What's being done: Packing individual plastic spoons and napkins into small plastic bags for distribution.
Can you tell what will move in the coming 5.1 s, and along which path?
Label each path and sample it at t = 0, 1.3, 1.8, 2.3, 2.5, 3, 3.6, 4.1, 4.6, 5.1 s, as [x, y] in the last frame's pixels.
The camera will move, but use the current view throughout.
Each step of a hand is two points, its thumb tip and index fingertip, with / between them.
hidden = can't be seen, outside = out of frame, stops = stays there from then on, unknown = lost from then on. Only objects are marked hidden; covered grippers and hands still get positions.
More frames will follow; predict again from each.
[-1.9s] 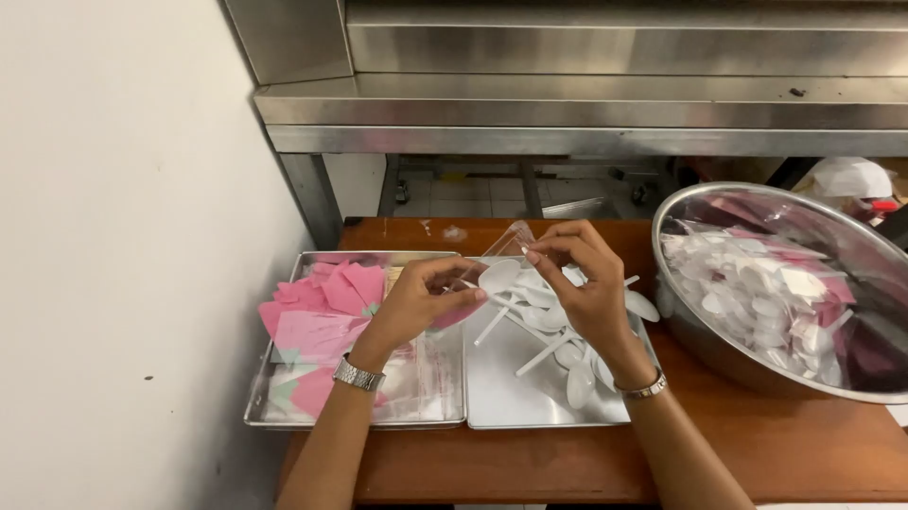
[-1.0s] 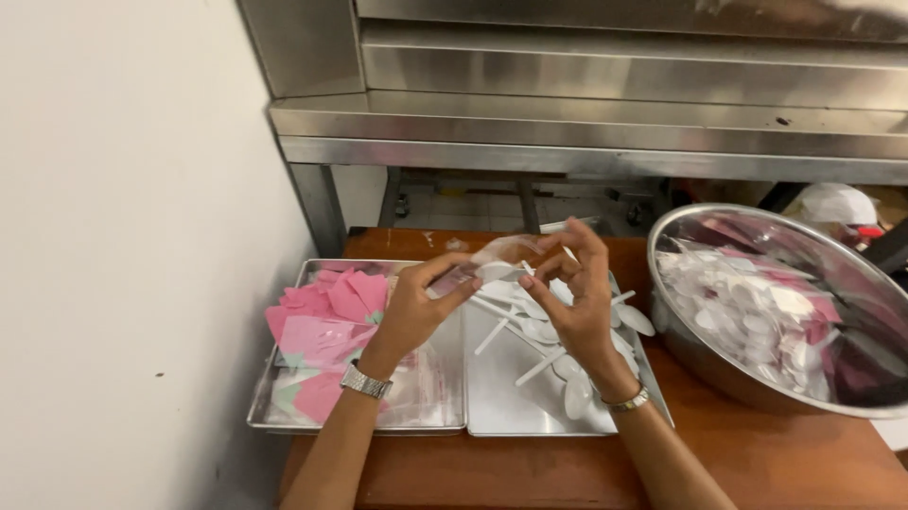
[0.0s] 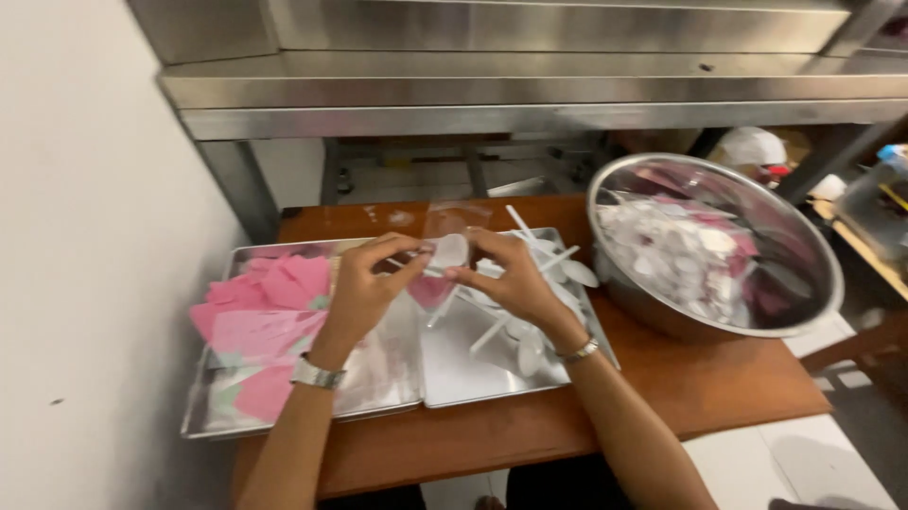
clear plastic bag with pink napkin: hidden [285, 341] [280, 358] [292, 330] [271, 331] [284, 321] [282, 303] [243, 322] [255, 358] [413, 318]
left hand: [431, 260]/[427, 248] [329, 401]/[329, 363] [305, 366]/[311, 350] [304, 327]/[310, 311] [275, 317]/[280, 297] [288, 335]/[285, 299] [297, 304]/[293, 276] [243, 305]/[231, 276] [271, 334]/[268, 303] [420, 348]/[424, 288]
right hand: [443, 273]/[449, 254] [629, 236]/[639, 192] [503, 283]/[495, 269] [509, 275]/[505, 274] [510, 275]/[506, 275] [501, 275]/[495, 272] [436, 320]/[429, 306] [365, 386]/[369, 348] [379, 322]/[376, 313] [425, 259]/[413, 246]

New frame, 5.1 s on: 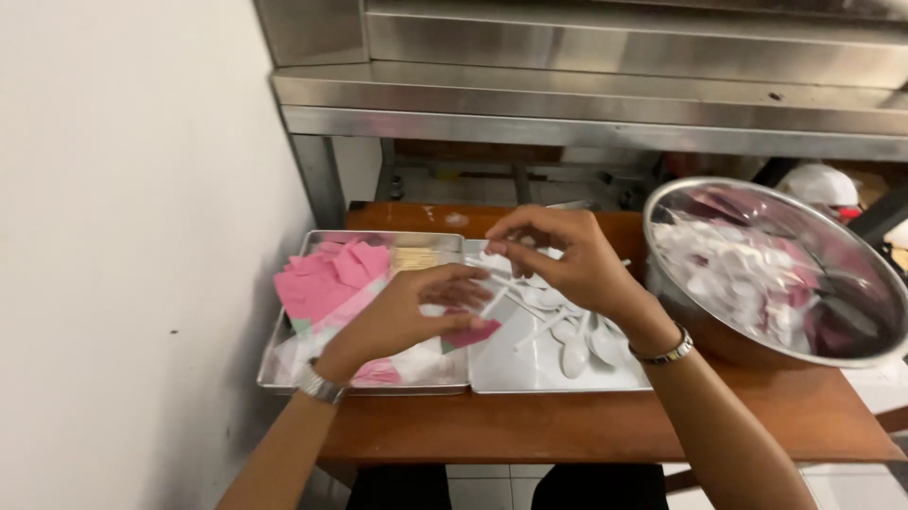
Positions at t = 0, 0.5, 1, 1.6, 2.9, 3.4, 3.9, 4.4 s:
clear plastic bag with pink napkin: [480, 300] [494, 239] [491, 245] [474, 243] [476, 239] [491, 260] stops
white plastic spoon: hidden hidden hidden [555, 279] [573, 262] [571, 199] [527, 230] [519, 235]
left hand: [484, 329]/[489, 276] [502, 247]/[503, 230] [500, 249]/[501, 242] [487, 242]/[483, 241] [491, 248]/[476, 235] [506, 270]/[500, 252] [503, 262]/[502, 244] [500, 259]/[501, 244]
right hand: [497, 247]/[488, 235] [572, 282]/[562, 275] [561, 300]/[553, 284] [553, 280]/[542, 275] [581, 266]/[582, 234] [594, 174]/[593, 174] [544, 206]/[550, 179] [541, 202]/[546, 176]

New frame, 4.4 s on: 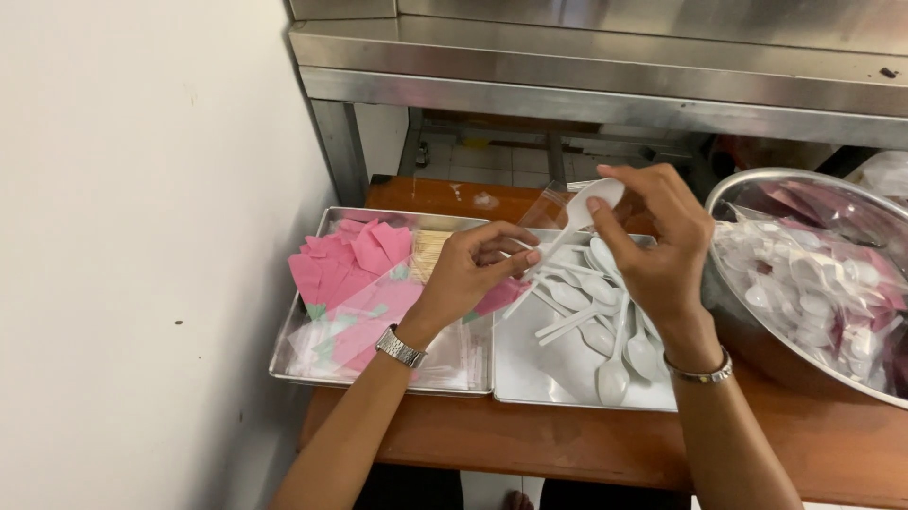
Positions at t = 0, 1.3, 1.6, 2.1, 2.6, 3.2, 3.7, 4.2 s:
clear plastic bag with pink napkin: [522, 255] [537, 257] [529, 256] [415, 179] [427, 189] [431, 194] [432, 195] [447, 198]
white plastic spoon: [565, 234] [565, 245] [535, 267] [421, 190] [428, 200] [431, 204] [433, 208] [449, 211]
left hand: [539, 260]/[541, 240] [539, 266]/[540, 243] [538, 258]/[537, 239] [415, 179]/[412, 170] [424, 186]/[420, 176] [429, 190]/[427, 180] [428, 195]/[427, 185] [446, 197]/[443, 187]
right hand: [595, 197]/[605, 167] [584, 216]/[587, 190] [576, 219]/[573, 209] [482, 291]/[475, 287] [445, 322]/[454, 313] [440, 318]/[421, 301] [451, 318]/[451, 313] [478, 287]/[476, 270]

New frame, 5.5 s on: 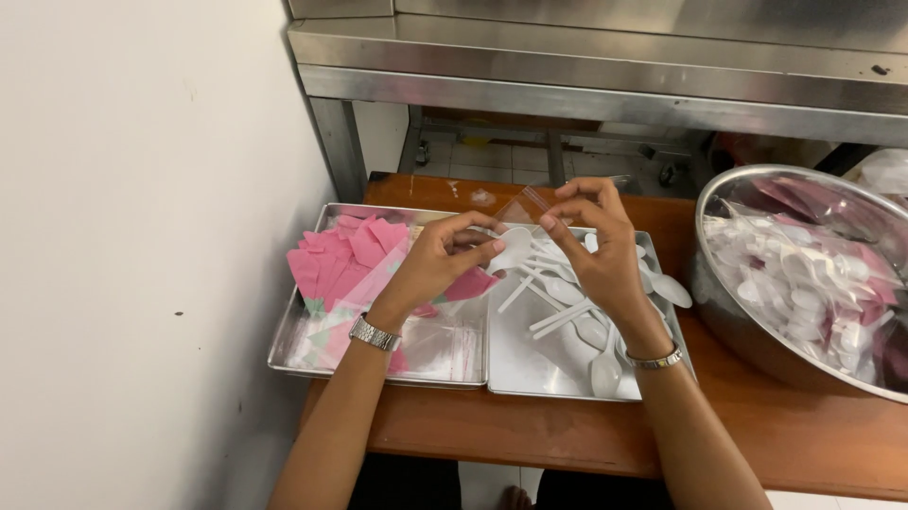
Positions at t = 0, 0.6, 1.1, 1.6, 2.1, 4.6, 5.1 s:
clear plastic bag with pink napkin: [499, 248] [498, 243] [503, 246] [503, 250] [688, 228] hidden hidden
white plastic spoon: [498, 262] [495, 250] [505, 253] [506, 253] [702, 229] hidden hidden
left hand: [505, 247]/[508, 228] [505, 242]/[509, 222] [505, 254]/[506, 240] [506, 251]/[500, 235] [485, 227]/[485, 208] [378, 334]/[381, 331] [388, 357]/[389, 328]
right hand: [543, 219]/[544, 220] [524, 238]/[522, 230] [526, 235]/[543, 208] [519, 244]/[527, 215] [731, 216]/[739, 210] unknown

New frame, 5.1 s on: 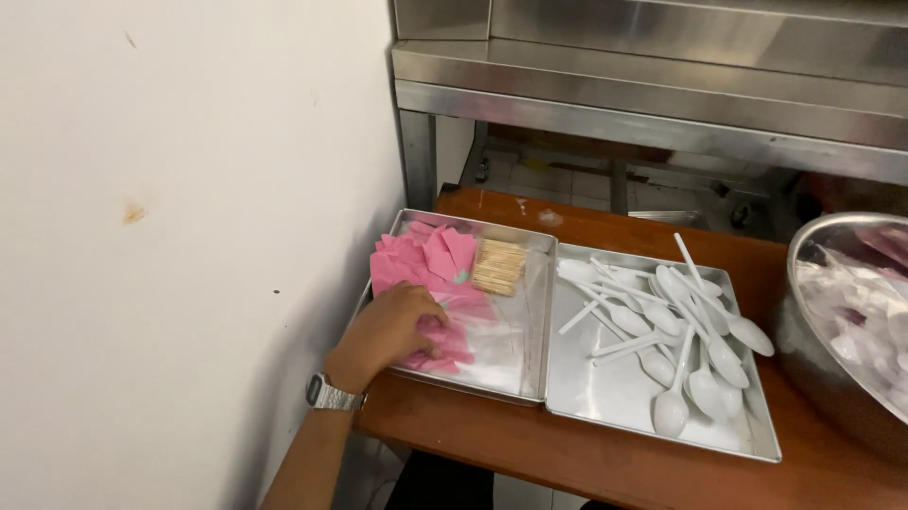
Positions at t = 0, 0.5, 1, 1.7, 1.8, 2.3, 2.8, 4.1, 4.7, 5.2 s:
clear plastic bag with pink napkin: [433, 333] [456, 288] [459, 274] [580, 232] [607, 231] [585, 261] [587, 261] [594, 277] [589, 280] [592, 273]
white plastic spoon: [680, 380] [680, 380] [680, 380] [680, 380] [680, 380] [656, 376] [736, 265] [662, 220] [633, 232] [647, 227]
left hand: [438, 359]/[443, 332] [440, 279]/[435, 302] [449, 256]/[447, 268] [565, 258]/[572, 242] [596, 244]/[614, 237] [596, 243]/[598, 246] [598, 253]/[594, 251] [611, 269]/[609, 261] [603, 267]/[612, 257] [599, 271]/[603, 243]

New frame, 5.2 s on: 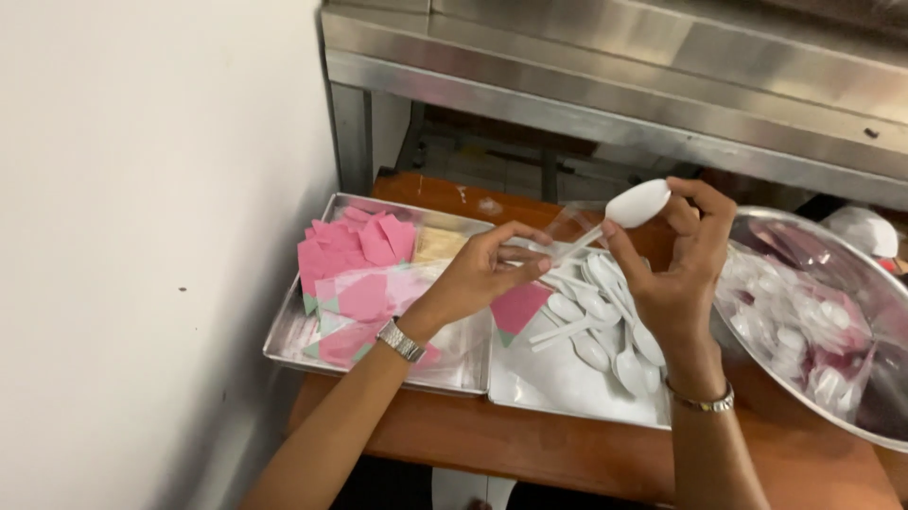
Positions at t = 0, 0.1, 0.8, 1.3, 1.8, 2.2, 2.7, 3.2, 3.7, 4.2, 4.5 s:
clear plastic bag with pink napkin: [541, 272] [539, 272] [530, 276] [532, 278] [531, 270] [541, 266] [529, 267] [431, 192] [418, 190] [418, 193] [427, 199]
white plastic spoon: [600, 229] [596, 233] [581, 244] [580, 238] [575, 243] [591, 233] [536, 276] [429, 212] [410, 206] [409, 208] [418, 215]
left hand: [548, 270]/[550, 241] [546, 267]/[549, 240] [542, 261]/[555, 235] [541, 258]/[552, 229] [543, 252]/[549, 217] [550, 253]/[563, 235] [539, 252]/[549, 238] [429, 172]/[433, 154] [414, 166]/[415, 157] [423, 171]/[424, 160] [434, 177]/[434, 167]
right hand: [606, 224]/[664, 185] [602, 226]/[653, 187] [588, 236]/[644, 185] [591, 226]/[642, 181] [580, 232]/[631, 184] [589, 226]/[652, 173] [581, 227]/[588, 215] [507, 258]/[499, 246] [461, 304]/[454, 301] [467, 235]/[461, 234] [466, 247]/[469, 237]

